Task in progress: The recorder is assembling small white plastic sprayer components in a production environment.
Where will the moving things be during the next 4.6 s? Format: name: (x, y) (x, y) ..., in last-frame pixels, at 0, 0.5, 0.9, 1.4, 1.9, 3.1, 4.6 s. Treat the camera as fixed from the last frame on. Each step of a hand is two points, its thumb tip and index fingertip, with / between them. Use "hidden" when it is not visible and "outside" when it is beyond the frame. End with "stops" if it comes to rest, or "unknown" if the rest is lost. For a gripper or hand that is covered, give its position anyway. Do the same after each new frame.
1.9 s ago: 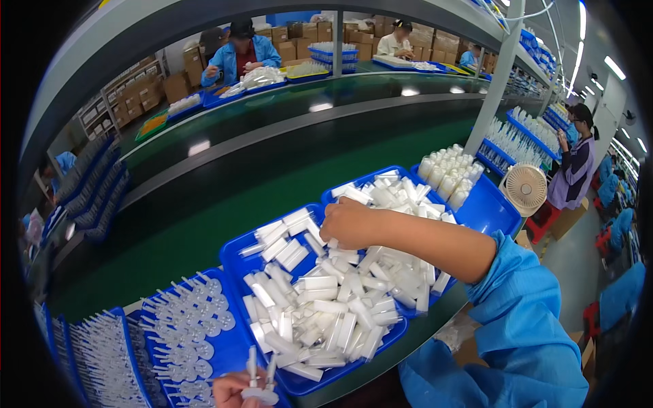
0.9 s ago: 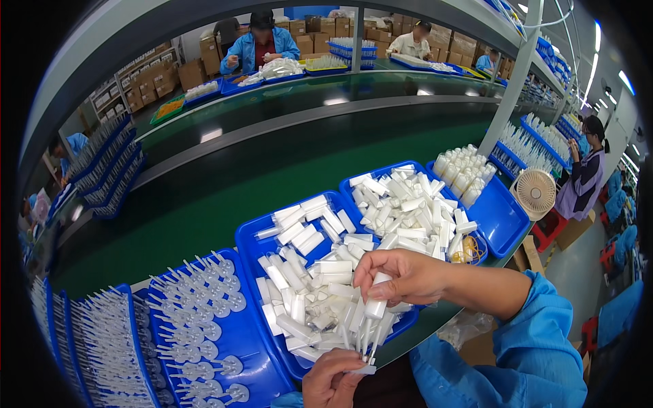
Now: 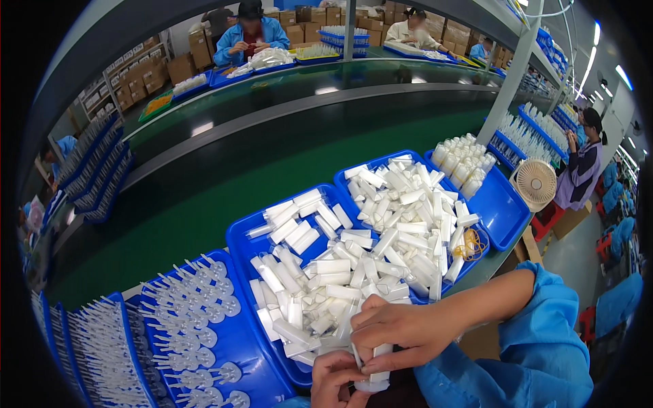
white pronged plastic base: (371, 386) (351, 379) (347, 373) (360, 371) (364, 373) (364, 381) (339, 375)
white wedge-shaped plastic tube: (381, 362) (351, 345) (354, 339) (373, 339) (380, 342) (380, 355) (354, 343)
white wedge-shaped plastic tube: hidden hidden (322, 267) (347, 302) (358, 300) (367, 333) (344, 344)
left hand: (374, 381)/(363, 374) (351, 380)/(337, 374) (346, 376)/(335, 364) (359, 371)/(359, 366) (363, 372)/(363, 367) (350, 382)/(361, 383) (340, 375)/(339, 370)
right hand: (371, 370)/(372, 366) (336, 259)/(309, 249) (339, 267)/(324, 257) (343, 304)/(305, 277) (357, 291)/(344, 283) (362, 315)/(366, 311) (335, 280)/(320, 276)

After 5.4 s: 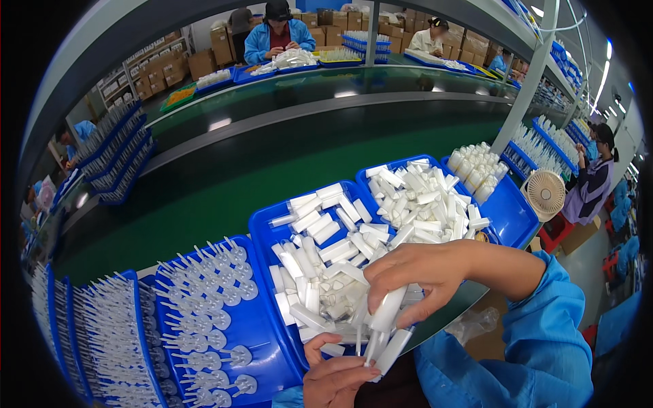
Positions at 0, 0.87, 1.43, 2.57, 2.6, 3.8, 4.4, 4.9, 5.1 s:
white pronged plastic base: (371, 374) (338, 371) (370, 373) (385, 376) (386, 376) hidden hidden hidden hidden
white wedge-shaped plastic tube: (394, 351) (346, 341) (385, 342) (401, 349) (402, 349) hidden hidden hidden hidden
white wedge-shaped plastic tube: (388, 307) (336, 342) hidden hidden hidden hidden hidden hidden hidden
white wedge-shaped plastic tube: hidden hidden (359, 287) (389, 308) (392, 311) hidden hidden hidden hidden
bundle of four white tubes: hidden hidden hidden hidden hidden (391, 362) (397, 361) (367, 355) (358, 365)
left hand: (371, 374)/(373, 371) (342, 370)/(330, 366) (374, 370)/(371, 364) (385, 374)/(386, 368) (385, 375)/(386, 369) (405, 382)/(389, 340) (426, 385)/(416, 365) (404, 346)/(390, 337) (386, 354)/(378, 346)
right hand: (401, 321)/(381, 313) (326, 266)/(306, 268) (343, 284)/(337, 271) (382, 297)/(382, 299) (383, 298)/(384, 302) (397, 391)/(369, 389) (468, 256)/(472, 250) (428, 310)/(430, 304) (406, 326)/(406, 325)

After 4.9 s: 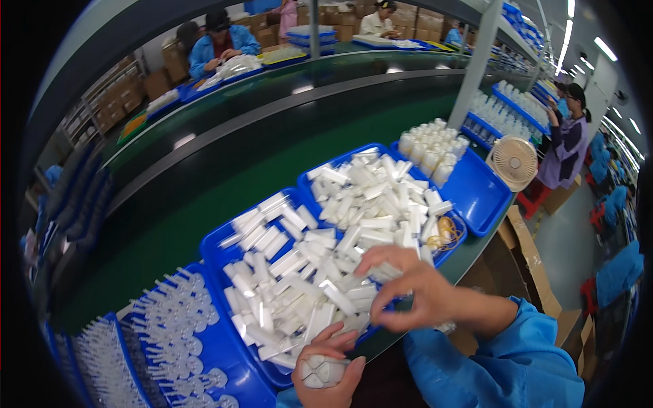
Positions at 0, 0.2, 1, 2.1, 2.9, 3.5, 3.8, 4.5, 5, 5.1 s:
yellow rubber band: hidden (350, 360) (366, 387) (369, 380) (344, 381) (467, 169) hidden hidden hidden hidden
bundle of four white tubes: (322, 371) (314, 382) (311, 397) outside (337, 397) (469, 169) (462, 149) hidden hidden hidden
white pronged plastic base: hidden hidden hidden hidden hidden hidden hidden (287, 392) (325, 379) (331, 381)
white wedge-shaped plastic tube: hidden hidden hidden hidden hidden hidden hidden hidden (366, 251) (356, 291)
left hand: (362, 358)/(343, 351) (343, 368)/(329, 363) outside/(338, 398) outside (358, 379)/(249, 372) (252, 398)/(235, 378) (223, 386)/(209, 373) (288, 398)/(276, 393) (329, 380)/(315, 374) (333, 382)/(322, 376)
right hand: (382, 319)/(381, 314) (359, 340)/(356, 340) (373, 372)/(376, 367) (413, 307)/(412, 342) (381, 367)/(340, 358) (476, 176)/(484, 158) (462, 152)/(468, 143) (363, 245)/(348, 238) (347, 267)/(343, 234) (350, 292)/(340, 259)

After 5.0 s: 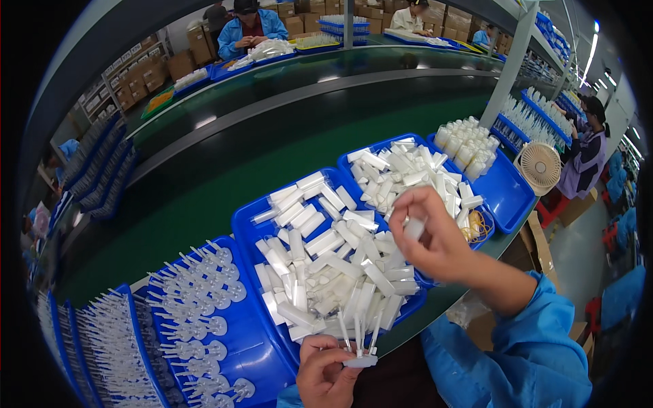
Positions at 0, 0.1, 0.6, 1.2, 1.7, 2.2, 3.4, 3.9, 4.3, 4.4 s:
white pronged plastic base: (360, 360) (366, 362) (371, 361) (375, 365) (376, 367) (362, 373) (370, 367) (383, 370) (388, 377) (394, 384)
white wedge-shaped plastic tube: (413, 230) (404, 268) (398, 287) (403, 303) (400, 325) (377, 341) (377, 333) (394, 336) (405, 347) (415, 356)
white wedge-shaped plastic tube: hidden hidden hidden hidden hidden hidden (351, 278) (373, 303) (386, 321) (410, 323)
left hand: (363, 362)/(351, 354) (369, 363)/(358, 357) (371, 362)/(364, 353) (375, 364)/(370, 360) (374, 365)/(370, 359) (364, 373)/(356, 366) (362, 369)/(367, 365) (373, 370)/(373, 363) (377, 379)/(384, 374) (380, 385)/(393, 381)
right hand: (394, 245)/(392, 211) (398, 268)/(390, 235) (402, 280)/(369, 258) (408, 294)/(401, 286) (404, 315)/(396, 309) (374, 274)/(362, 257) (357, 274)/(352, 269) (381, 303)/(370, 301) (407, 327)/(391, 331) (415, 329)/(396, 332)

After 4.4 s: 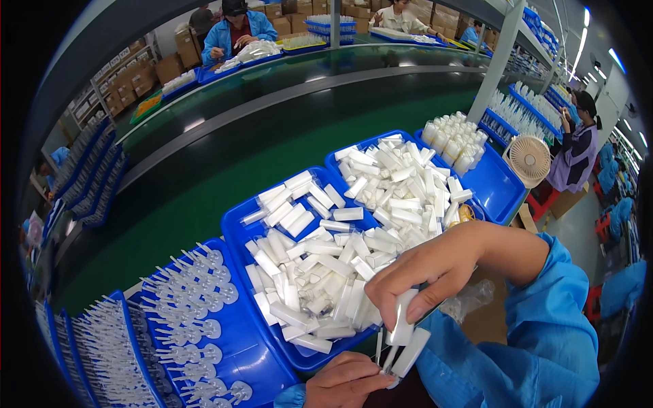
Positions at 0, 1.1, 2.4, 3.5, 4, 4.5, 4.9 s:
white pronged plastic base: (390, 380) (371, 386) (359, 365) (370, 377) (336, 371) (351, 366) (363, 363)
white wedge-shaped plastic tube: (410, 352) (392, 369) (366, 332) (382, 355) (351, 334) (349, 333) (363, 330)
white wedge-shaped plastic tube: (402, 318) (379, 364) (351, 332) hidden hidden hidden hidden
white wedge-shaped plastic tube: hidden hidden (335, 289) (359, 345) (332, 340) (337, 334) (353, 332)
white wedge-shaped plastic tube: hidden hidden hidden hidden hidden (318, 194) (328, 292)
left hand: (376, 383)/(389, 378) (363, 380)/(353, 372) (355, 366)/(355, 365) (359, 374)/(356, 374) (339, 367)/(321, 362) (347, 367)/(343, 365) (358, 365)/(359, 363)
right hand: (408, 324)/(389, 328) (388, 370)/(367, 368) (321, 281)/(296, 271) (347, 335)/(345, 330) (311, 231)/(313, 224) (311, 217)/(307, 192) (303, 291)/(297, 282)

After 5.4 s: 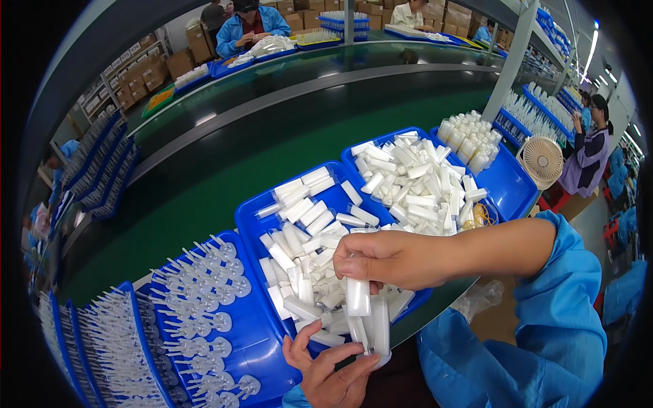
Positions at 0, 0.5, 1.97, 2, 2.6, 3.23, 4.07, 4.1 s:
bundle of four white tubes: hidden hidden hidden hidden (395, 349) (368, 361) (357, 365) (350, 366)
yellow rubber band: hidden hidden hidden hidden hidden (467, 223) (388, 345) (386, 345)
left hand: (373, 362)/(372, 359) (373, 363)/(373, 358) (402, 401)/(399, 335) (403, 399)/(401, 337) (427, 372)/(413, 329) (404, 355)/(393, 350) (392, 348)/(372, 341) (388, 348)/(367, 342)
right hand: (338, 269)/(339, 277) (356, 297)/(355, 282) (411, 382)/(390, 365) (424, 381)/(398, 365) (467, 225)/(470, 222) (469, 228)/(470, 220) (404, 338)/(406, 333) (400, 341)/(403, 337)

